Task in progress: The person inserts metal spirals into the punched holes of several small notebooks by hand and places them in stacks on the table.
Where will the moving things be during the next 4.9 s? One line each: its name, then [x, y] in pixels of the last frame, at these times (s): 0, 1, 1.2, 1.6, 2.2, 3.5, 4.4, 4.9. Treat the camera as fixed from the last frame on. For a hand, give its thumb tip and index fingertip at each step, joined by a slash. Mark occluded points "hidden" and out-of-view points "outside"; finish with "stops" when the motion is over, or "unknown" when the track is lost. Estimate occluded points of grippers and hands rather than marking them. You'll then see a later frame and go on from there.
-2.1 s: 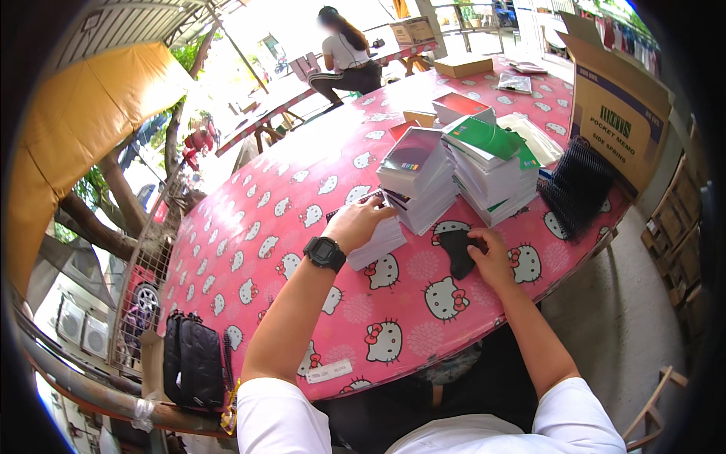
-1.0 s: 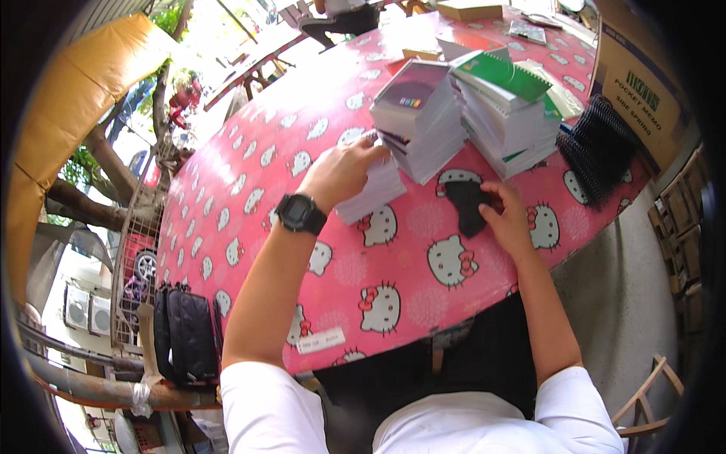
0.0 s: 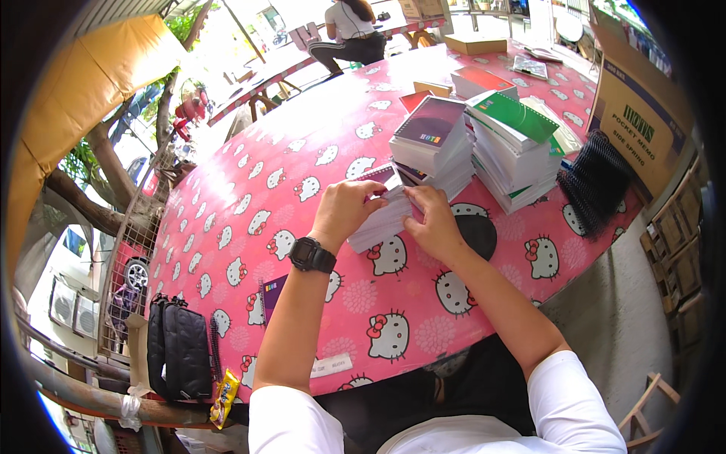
small purple notebook: [368, 185] [372, 186] [371, 186] [371, 185] [366, 186] [397, 299] [400, 292] [405, 287]
left hand: [385, 203]/[382, 188] [382, 200]/[381, 185] [383, 200]/[381, 185] [382, 198]/[381, 185] [380, 192]/[378, 173] [342, 282]/[326, 251] [343, 225]/[341, 208] [417, 298]/[435, 280]
right hand: [405, 219]/[407, 189] [395, 199]/[403, 194] [397, 196]/[404, 194] [398, 196]/[405, 192] [401, 208]/[403, 192] [423, 295]/[427, 284] [426, 293]/[425, 282] [535, 220]/[537, 213]

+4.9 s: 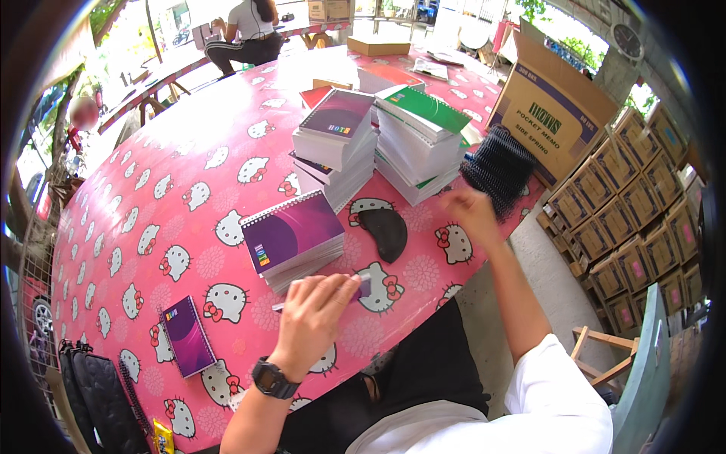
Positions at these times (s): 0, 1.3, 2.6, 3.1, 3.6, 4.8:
black rubber pad: [386, 232] [386, 232] [386, 232] [376, 238] [421, 296] [366, 301]
small purple notebook: [329, 292] [318, 308] [311, 309] [312, 304] [346, 326] [349, 332]
black metal spiral: hidden [398, 280] [396, 294] [400, 307] [404, 320] [414, 319]
left hand: [337, 302]/[355, 280] [342, 307]/[354, 295] [368, 311]/[360, 298] [372, 316]/[363, 304] [356, 327]/[341, 318] [354, 336]/[296, 303]
right hand: [444, 209]/[444, 203] [389, 288]/[377, 277] [384, 265]/[374, 240] [381, 266]/[377, 223] [446, 292]/[397, 291] [394, 311]/[362, 305]

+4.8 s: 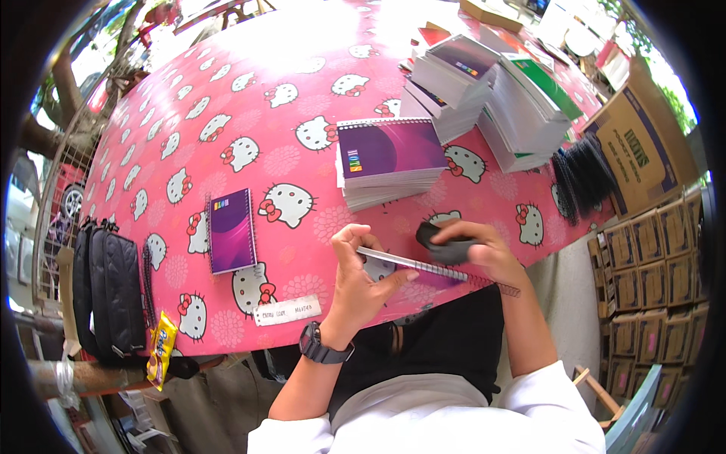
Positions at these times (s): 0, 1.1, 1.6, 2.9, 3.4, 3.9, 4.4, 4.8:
black rubber pad: [446, 244] [435, 243] [478, 220] [478, 220] [478, 220] [460, 224] [464, 225] [474, 217]
small purple notebook: [411, 272] [418, 289] [423, 287] [393, 306] [263, 232] [209, 243] [218, 226] [219, 235]
black metal spiral: [479, 280] [426, 281] [449, 273] [411, 306] [246, 209] [186, 250] [193, 232] [200, 242]
left hand: [412, 278]/[366, 225] [410, 283]/[381, 268] [413, 282]/[398, 271] [390, 300]/[385, 286] [223, 257]/[200, 245] [222, 270]/[211, 268] [256, 238]/[208, 223] [337, 195]/[318, 159]
right hand: [474, 262]/[435, 248] [442, 264]/[440, 225] [424, 274]/[425, 255] [391, 313]/[403, 286] [423, 267]/[426, 214] [442, 239]/[459, 204] [452, 230]/[465, 202] [459, 224]/[471, 202]

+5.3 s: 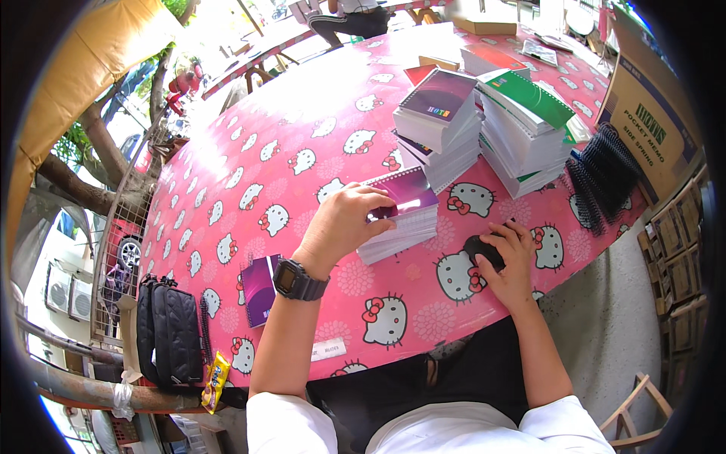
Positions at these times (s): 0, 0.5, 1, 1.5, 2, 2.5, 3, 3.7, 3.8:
black rubber pad: [484, 252] [485, 252] [502, 243] stops
small purple notebook: [395, 195] [393, 193] [396, 197] [392, 190] [385, 254] [399, 293] [397, 309] stops
left hand: [390, 226]/[392, 203] [385, 216]/[391, 194] [389, 220]/[399, 199] [388, 216]/[396, 192] [386, 302]/[401, 280] [377, 302]/[352, 275] [413, 311]/[427, 299] [420, 306]/[424, 298] [419, 306]/[424, 299]
right hand: [480, 261]/[485, 239] [482, 260]/[486, 238] [441, 245]/[437, 205] [433, 225]/[433, 193] [427, 253]/[424, 226] [416, 302]/[414, 287] [572, 187]/[577, 183] [466, 295]/[457, 283] [464, 296]/[454, 286]

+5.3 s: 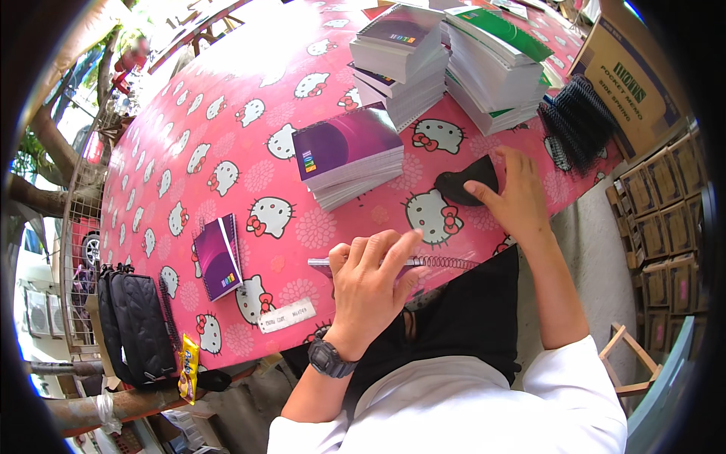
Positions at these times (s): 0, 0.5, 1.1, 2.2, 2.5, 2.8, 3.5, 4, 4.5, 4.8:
black rubber pad: [468, 183] [445, 216] [445, 258] [424, 244] [425, 235] [423, 237] [422, 243] [433, 239] [419, 236] [396, 248]
small purple notebook: [363, 264] [358, 264] [387, 279] [394, 285] [398, 283] [405, 279] [403, 284] [405, 276] [409, 265] [411, 266]
black metal spiral: [447, 262] [448, 249] hidden [473, 283] [463, 285] [467, 276] [461, 283] [452, 277] [443, 262] [433, 265]
left hand: [418, 265]/[410, 246] [393, 267]/[385, 257] [407, 279]/[388, 260] [393, 284]/[359, 258] [401, 278]/[395, 251] [404, 276]/[401, 262] [405, 277]/[396, 263] [387, 272]/[366, 253] stops
right hand: [461, 194]/[486, 157] [458, 230]/[442, 208] [463, 260]/[424, 249] [438, 259]/[414, 240] [460, 238]/[419, 231] [456, 242]/[418, 232] [450, 251]/[415, 238] [446, 262]/[423, 242] [427, 251]/[407, 236] [404, 249]/[392, 235]

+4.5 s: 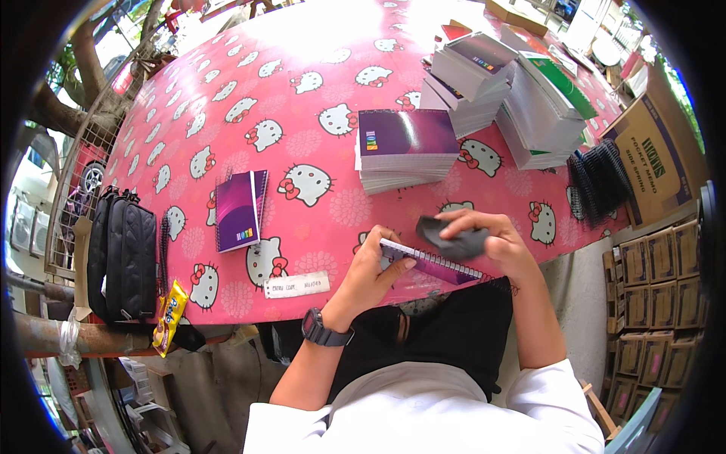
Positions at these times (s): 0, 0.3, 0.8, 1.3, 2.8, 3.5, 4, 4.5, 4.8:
black rubber pad: [453, 237] [429, 244] [470, 219] [479, 214] stops
small purple notebook: [431, 264] [433, 265] [435, 262] [419, 261] [282, 264] [251, 226] [264, 220] [245, 210] [247, 212]
black metal spiral: [463, 269] [454, 269] [437, 253] [434, 258] [306, 257] [271, 216] [288, 211] [265, 211] [266, 215]
left hand: [410, 261]/[397, 247] [410, 262]/[397, 248] [413, 260]/[400, 243] [410, 267]/[404, 250] [279, 251]/[274, 240] [246, 230]/[219, 198] [264, 263]/[233, 223] [238, 252]/[224, 228] [236, 248]/[227, 219]
right hand: [463, 250]/[441, 236] [443, 243]/[428, 231] [474, 240]/[484, 206] [413, 272]/[422, 247] [273, 243]/[274, 230] [251, 184]/[256, 182] [290, 202]/[248, 186] [276, 199]/[257, 182] [285, 188]/[262, 181]

